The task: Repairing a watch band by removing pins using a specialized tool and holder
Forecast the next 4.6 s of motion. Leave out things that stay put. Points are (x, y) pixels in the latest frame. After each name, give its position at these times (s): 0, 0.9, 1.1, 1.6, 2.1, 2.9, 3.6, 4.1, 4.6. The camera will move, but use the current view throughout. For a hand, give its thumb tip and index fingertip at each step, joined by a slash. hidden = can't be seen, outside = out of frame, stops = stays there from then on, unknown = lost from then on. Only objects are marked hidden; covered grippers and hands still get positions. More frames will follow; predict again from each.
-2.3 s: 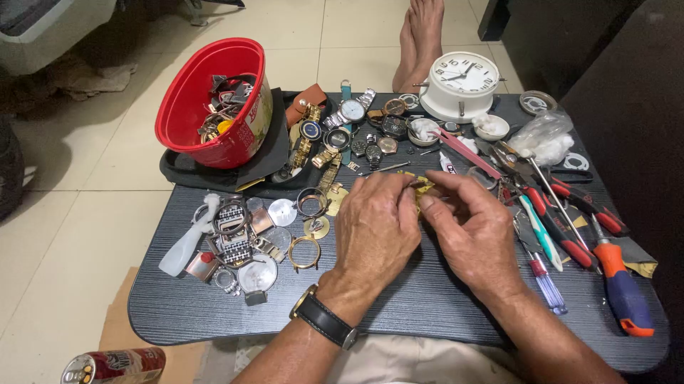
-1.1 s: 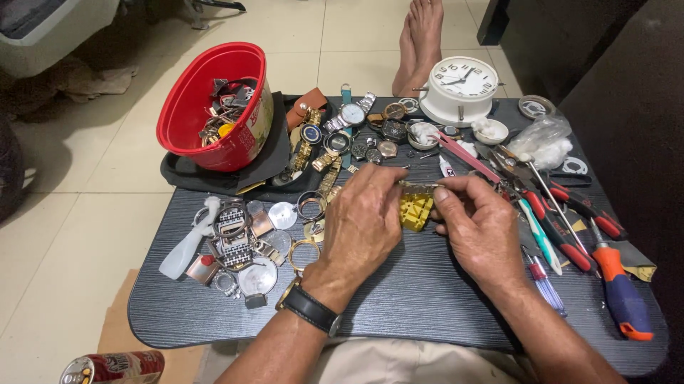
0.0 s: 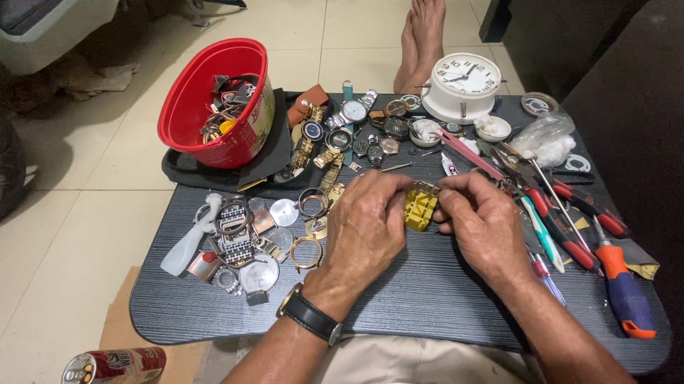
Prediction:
left hand: (397, 192)/(412, 182) (399, 201)/(410, 188) (396, 197)/(406, 185) (395, 185)/(402, 176) (392, 181)/(401, 176) (394, 175)/(403, 172) (395, 191)/(402, 188) (391, 184)/(395, 183) (389, 179)/(397, 176)

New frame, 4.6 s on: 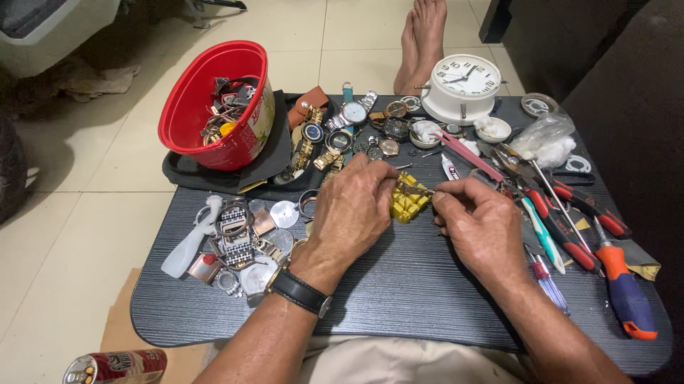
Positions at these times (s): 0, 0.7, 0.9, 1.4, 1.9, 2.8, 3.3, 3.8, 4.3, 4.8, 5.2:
left hand: (389, 181)/(398, 178) (386, 180)/(396, 173) (382, 186)/(393, 182) (381, 187)/(389, 180) (401, 183)/(397, 177) (390, 181)/(389, 186) (400, 183)/(399, 179) stops
right hand: (435, 196)/(434, 190) (436, 196)/(435, 189) (436, 196)/(434, 189) (433, 197)/(433, 190) (433, 195)/(431, 187) (434, 194)/(430, 186) (428, 196)/(423, 185) (488, 223)/(499, 218) (493, 230)/(497, 244) (519, 225)/(519, 239) (509, 226)/(509, 226)

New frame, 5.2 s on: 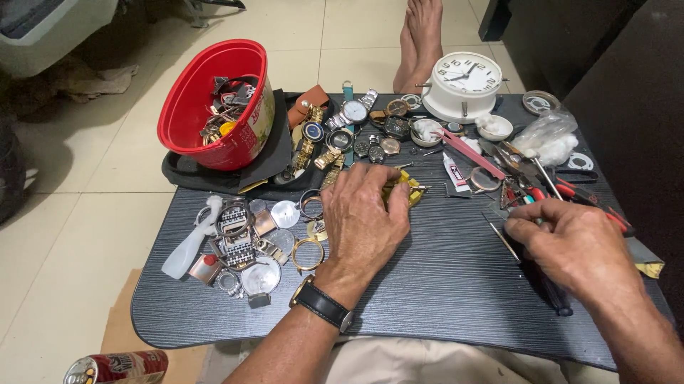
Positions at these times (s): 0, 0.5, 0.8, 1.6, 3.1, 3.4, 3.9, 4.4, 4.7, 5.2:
metal watch band: (416, 188) (414, 188) (414, 188) (414, 187) (414, 188) (414, 187) (413, 187) (399, 187) stops
yellow watch band holder: (406, 191) (405, 191) (405, 191) (405, 190) (404, 191) (404, 190) (403, 189) (390, 192) stops
small blue and red screwdriver: (547, 281) (547, 281) (547, 281) (547, 281) (547, 281) (547, 281) (529, 271) (503, 256) (487, 248) (474, 247)
slim steel rod tool: hidden hidden hidden hidden hidden hidden (552, 273) (523, 258) (495, 219) (466, 217)
left hand: (403, 187)/(399, 180) (400, 187)/(397, 182) (400, 186)/(399, 182) (401, 185)/(398, 180) (399, 186)/(397, 180) (400, 185)/(398, 180) (399, 186)/(397, 181) (444, 198)/(450, 193) (486, 221)/(491, 210) (470, 219)/(471, 204)
right hand: (512, 225)/(513, 224) (533, 234)/(533, 243) (525, 241)/(532, 244) (527, 243)/(535, 256) (515, 231)/(514, 208) (517, 228)/(531, 241) (505, 218)/(517, 240) (515, 208)/(533, 220) (502, 199)/(511, 203) (496, 193)/(497, 200)

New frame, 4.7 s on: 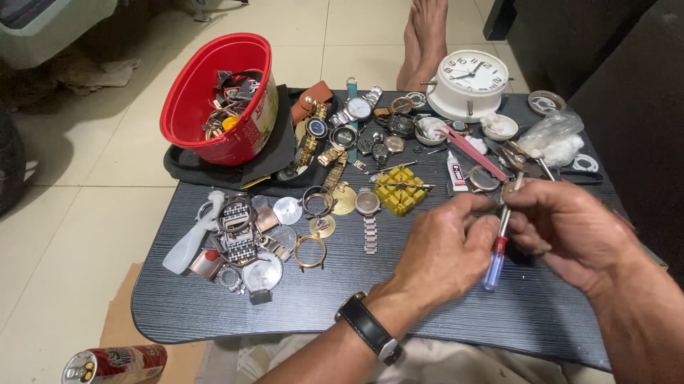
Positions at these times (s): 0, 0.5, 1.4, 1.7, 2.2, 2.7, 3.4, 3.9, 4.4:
metal watch band: (407, 186) (407, 186) (407, 186) (407, 186) (407, 186) (407, 186) (407, 186) (419, 188) (422, 187)
small watchmaker's hammer: (547, 171) (547, 171) (547, 171) (547, 171) (547, 171) (539, 164) (479, 162) (468, 227) (470, 229)
small blue and red screwdriver: (499, 247) (487, 246) (541, 271) (532, 270) (532, 270) (532, 270) hidden hidden hidden
slim steel rod tool: (504, 219) (476, 216) (491, 239) (495, 250) (495, 250) (495, 250) hidden hidden hidden
small metal pin punch: hidden hidden hidden (478, 215) (469, 207) (459, 208) (395, 156) (401, 162) (407, 163)
left hand: (491, 221)/(496, 210) (475, 219)/(476, 203) (479, 218)/(477, 205) (484, 224)/(482, 215) (477, 217)/(483, 206) (465, 230)/(466, 194) (403, 155)/(404, 163) (403, 157)/(405, 163) (411, 163)/(414, 166)
right hand: (507, 199)/(516, 204) (502, 193)/(501, 200) (513, 217)/(519, 237) (507, 212)/(520, 229) (474, 199)/(471, 203) (543, 172)/(542, 168) (465, 166)/(464, 166) (432, 186)/(431, 188) (429, 193)/(427, 190)

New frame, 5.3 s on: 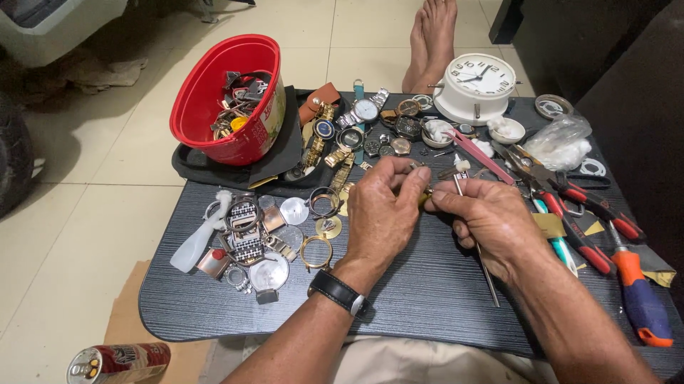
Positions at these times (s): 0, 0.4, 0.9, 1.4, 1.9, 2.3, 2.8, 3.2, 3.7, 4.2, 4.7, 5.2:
small metal pin punch: (414, 167) (406, 165) (403, 165) (406, 165) (423, 172) (405, 164) (411, 169) (410, 169) (400, 164) (403, 166) stops
left hand: (423, 169)/(422, 170) (408, 167)/(407, 165) (409, 168)/(408, 166) (412, 167)/(411, 164) (427, 180)/(428, 176) (411, 168)/(419, 179) (421, 175)/(419, 190) (415, 175)/(422, 185) (403, 165)/(408, 163) (405, 168)/(413, 167) stops

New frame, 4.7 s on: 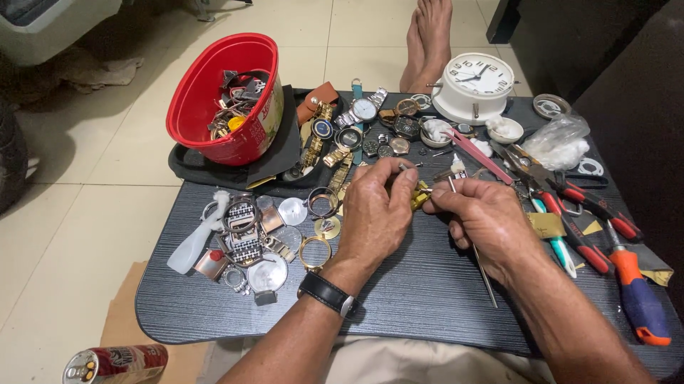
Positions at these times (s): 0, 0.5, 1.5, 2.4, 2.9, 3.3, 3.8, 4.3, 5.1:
small watchmaker's hammer: (470, 235) (470, 236) (468, 227) (459, 190) (471, 231) (476, 231) stops
small metal pin punch: (403, 167) (406, 167) (430, 179) (430, 175) (418, 174) (416, 171) (391, 159) (379, 164) (366, 156)
left hand: (406, 168)/(413, 169) (407, 168)/(413, 169) (429, 174)/(426, 180) (431, 183)/(428, 177) (418, 177)/(420, 179) (416, 177)/(420, 178) (392, 171)/(398, 157) (383, 173)/(393, 158) (386, 189)/(398, 178)
right hand: (431, 193)/(428, 193) (431, 194)/(430, 194) (450, 185)/(439, 186) (455, 181)/(449, 172) (431, 194)/(432, 194) (440, 185)/(439, 185) stops

